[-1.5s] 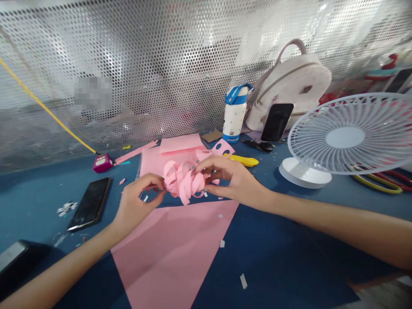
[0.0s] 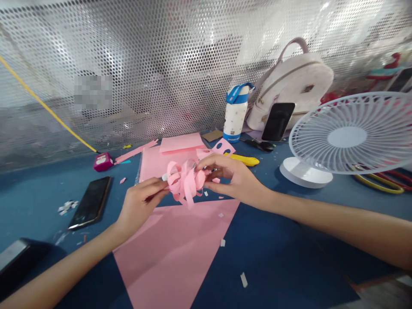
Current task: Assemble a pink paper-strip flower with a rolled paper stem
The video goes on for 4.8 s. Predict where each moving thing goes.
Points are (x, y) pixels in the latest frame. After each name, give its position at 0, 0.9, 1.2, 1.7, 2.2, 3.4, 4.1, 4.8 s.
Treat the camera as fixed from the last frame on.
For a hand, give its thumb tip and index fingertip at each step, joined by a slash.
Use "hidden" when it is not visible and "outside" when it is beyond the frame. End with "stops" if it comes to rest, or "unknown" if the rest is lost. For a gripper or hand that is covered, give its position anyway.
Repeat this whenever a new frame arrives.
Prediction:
pink paper-strip flower with rolled stem: (185, 181) (186, 188) (186, 189) (181, 181) (151, 154) (157, 140) (152, 140) (147, 146)
thin silver ring: (194, 175) (193, 176) (196, 172) (200, 170) (200, 169) stops
left hand: (167, 188)/(171, 193) (168, 192)/(175, 195) (168, 194)/(172, 200) (166, 188)/(166, 196) (153, 168)/(154, 175) (165, 154)/(167, 156) (162, 155)/(167, 155) (157, 156)/(154, 155)
right hand: (204, 185)/(197, 172) (201, 195)/(194, 182) (201, 197)/(193, 184) (204, 181)/(196, 165) (205, 180)/(197, 171) (177, 192)/(172, 199) (177, 192)/(171, 200) (174, 196)/(171, 203)

